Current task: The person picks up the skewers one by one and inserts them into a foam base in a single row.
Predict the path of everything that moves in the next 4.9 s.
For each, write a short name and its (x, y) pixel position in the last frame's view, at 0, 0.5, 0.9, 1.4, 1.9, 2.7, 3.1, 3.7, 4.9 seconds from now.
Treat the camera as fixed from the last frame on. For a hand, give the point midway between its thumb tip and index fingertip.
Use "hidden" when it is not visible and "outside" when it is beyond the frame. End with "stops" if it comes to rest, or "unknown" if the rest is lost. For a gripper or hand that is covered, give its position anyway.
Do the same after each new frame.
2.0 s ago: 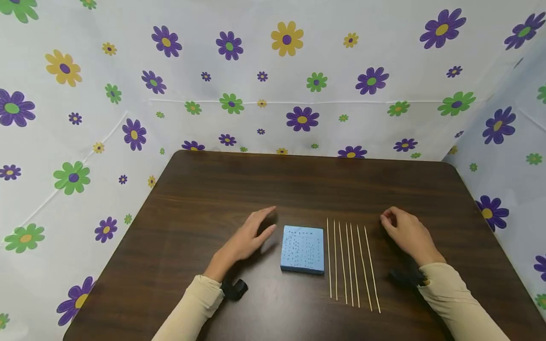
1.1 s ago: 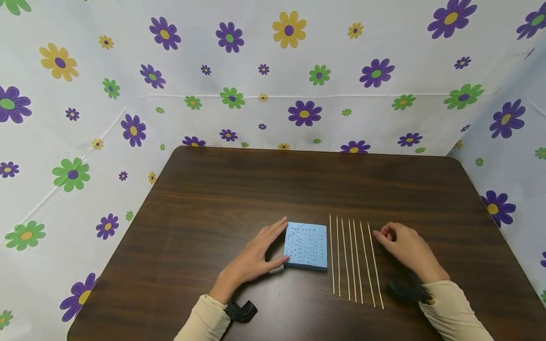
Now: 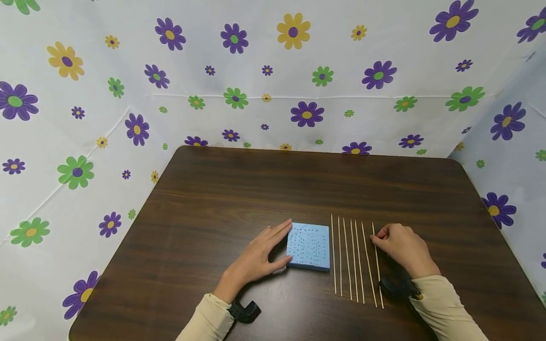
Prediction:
wooden skewer: (378, 265) (392, 266) (393, 241) (374, 222) (348, 196) (300, 198) (299, 204) stops
right hand: (378, 242) (382, 246) (384, 220) (364, 197) (322, 208) (293, 220) (292, 224) (299, 218) (365, 241)

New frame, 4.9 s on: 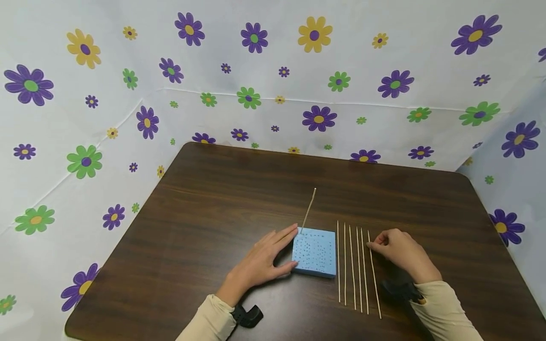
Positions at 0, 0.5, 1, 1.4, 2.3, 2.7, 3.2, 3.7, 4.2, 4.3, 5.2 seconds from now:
wooden skewer: (375, 274) (389, 277) (389, 276) (389, 239) (382, 205) (353, 198) (328, 204) (317, 205) (313, 209) stops
right hand: (374, 249) (378, 252) (380, 250) (383, 219) (363, 215) (342, 219) (317, 224) (309, 225) (307, 229) stops

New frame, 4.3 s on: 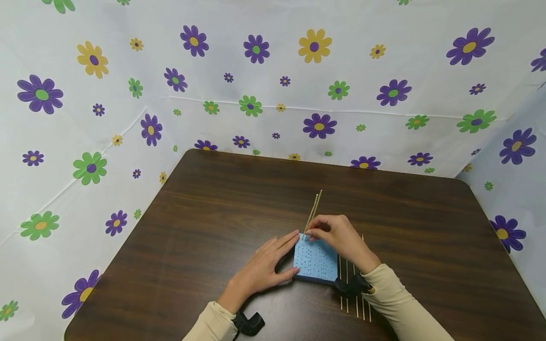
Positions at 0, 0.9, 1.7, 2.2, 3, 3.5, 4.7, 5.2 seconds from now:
wooden skewer: (367, 278) (367, 278) (367, 278) (367, 278) (367, 278) (367, 278) (387, 273) (385, 258)
right hand: (308, 234) (307, 236) (324, 233) (359, 229) (371, 248) (369, 251) (373, 251) (374, 232)

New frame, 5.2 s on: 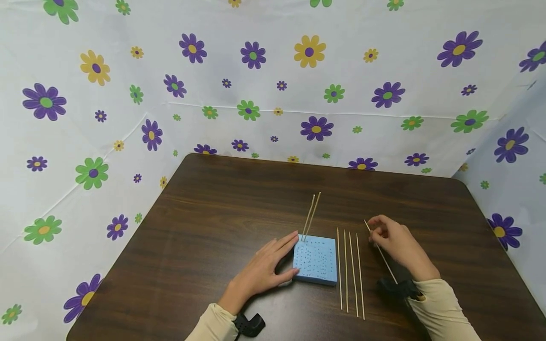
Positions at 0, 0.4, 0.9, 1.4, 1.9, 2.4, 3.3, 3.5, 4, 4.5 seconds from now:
wooden skewer: (383, 257) (368, 244) (350, 214) (331, 201) (319, 211) (315, 216) stops
right hand: (372, 232) (363, 220) (349, 218) (322, 227) (311, 232) (309, 236) (309, 238) (310, 238) (349, 227) (363, 243)

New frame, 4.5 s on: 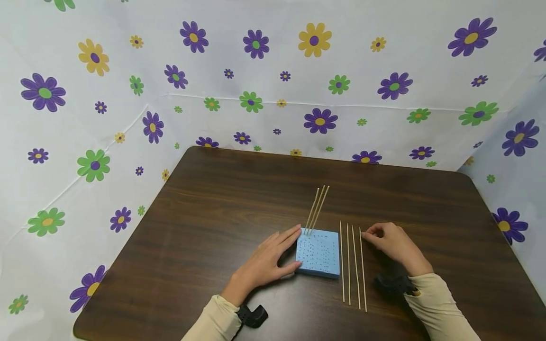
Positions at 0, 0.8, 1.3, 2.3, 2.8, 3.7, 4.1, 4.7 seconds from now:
wooden skewer: (363, 269) (366, 269) (381, 271) (370, 227) (374, 189) (329, 205) (327, 208) (326, 211)
right hand: (366, 238) (366, 242) (370, 242) (361, 200) (350, 204) (318, 228) stops

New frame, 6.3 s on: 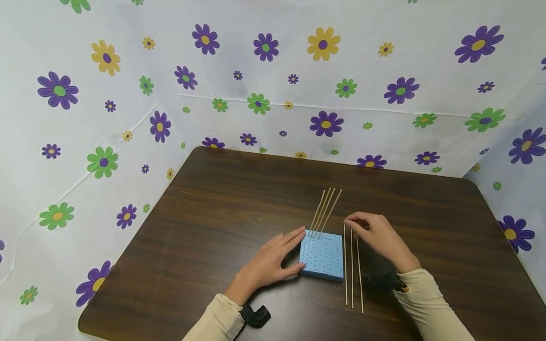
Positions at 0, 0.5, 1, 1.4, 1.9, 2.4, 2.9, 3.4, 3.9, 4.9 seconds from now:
wooden skewer: (359, 270) (359, 270) (359, 270) (362, 270) (383, 272) (383, 240) (363, 226) (356, 196) (349, 199) (335, 214)
right hand: (347, 226) (364, 238) (362, 245) (365, 248) (371, 248) (369, 217) (362, 204) (345, 213) (335, 225) (325, 234)

